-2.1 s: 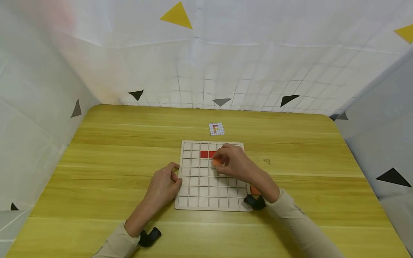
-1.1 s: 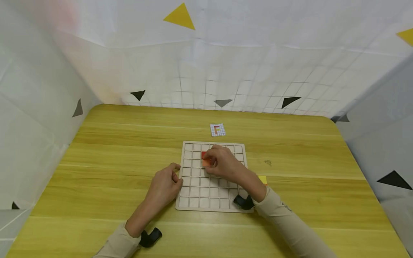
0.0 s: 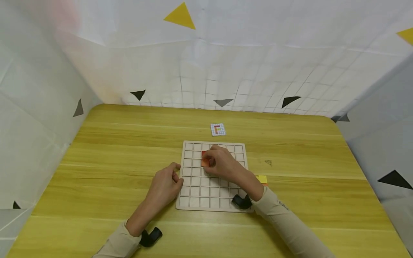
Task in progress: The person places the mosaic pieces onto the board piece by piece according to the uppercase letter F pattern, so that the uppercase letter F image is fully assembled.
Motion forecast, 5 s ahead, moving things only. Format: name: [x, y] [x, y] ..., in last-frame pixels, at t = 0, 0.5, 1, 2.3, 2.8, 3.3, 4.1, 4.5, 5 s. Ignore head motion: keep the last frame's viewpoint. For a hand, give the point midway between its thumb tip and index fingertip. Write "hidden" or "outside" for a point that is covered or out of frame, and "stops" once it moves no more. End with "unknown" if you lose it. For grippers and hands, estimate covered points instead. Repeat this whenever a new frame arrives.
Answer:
right hand: [209, 164] [219, 163] [238, 166] [263, 184] [265, 188] [267, 192] [267, 192] [267, 191] [266, 187]

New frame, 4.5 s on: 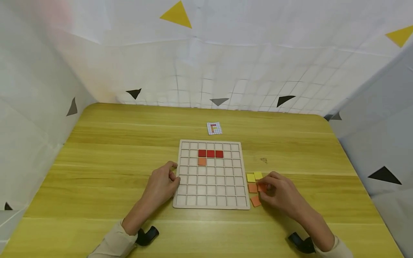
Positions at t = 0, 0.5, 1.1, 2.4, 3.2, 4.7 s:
orange square mosaic tile: [262, 188] [260, 184] [249, 180] [231, 175] [223, 174] [205, 172]
right hand: [263, 189] [262, 184] [251, 182] [233, 178] [224, 177] [207, 174]

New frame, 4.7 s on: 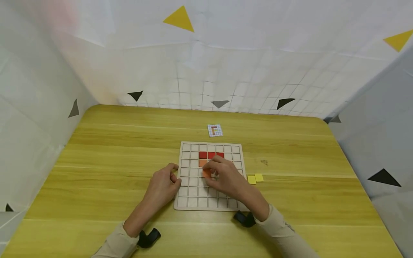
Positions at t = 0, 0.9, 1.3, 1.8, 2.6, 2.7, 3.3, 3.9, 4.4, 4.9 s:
right hand: [209, 175] [205, 174] [205, 175] [210, 173] [238, 178] [240, 179] [251, 187] [255, 192] stops

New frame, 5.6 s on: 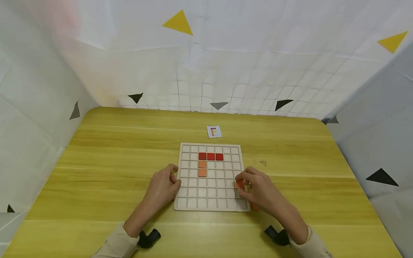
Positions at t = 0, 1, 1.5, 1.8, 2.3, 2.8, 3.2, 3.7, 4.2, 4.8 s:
orange square mosaic tile: [240, 184] [231, 183] [224, 184] [221, 183] [214, 183] [208, 183] [205, 182] stops
right hand: [242, 186] [232, 185] [226, 186] [222, 185] [215, 185] [209, 185] [206, 184] stops

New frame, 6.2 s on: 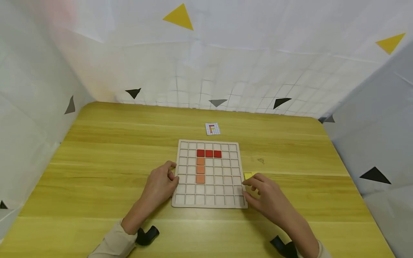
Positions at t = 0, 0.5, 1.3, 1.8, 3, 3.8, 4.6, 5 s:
orange square mosaic tile: [255, 201] [255, 201] [254, 203] [255, 203] [242, 196] [229, 193] [219, 194] [215, 192]
right hand: [247, 190] [255, 199] [255, 207] [256, 206] [243, 199] [230, 196] [220, 197] [216, 196]

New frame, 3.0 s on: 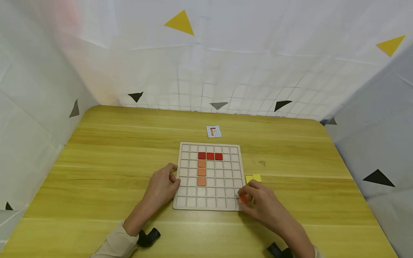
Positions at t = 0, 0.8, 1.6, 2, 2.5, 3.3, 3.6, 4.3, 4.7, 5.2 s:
orange square mosaic tile: [243, 198] [230, 195] [220, 196] [216, 194] [211, 195] [204, 193] stops
right hand: [244, 201] [231, 198] [221, 199] [217, 198] [212, 197] [206, 196] [204, 194] [203, 194] [208, 194] [223, 194]

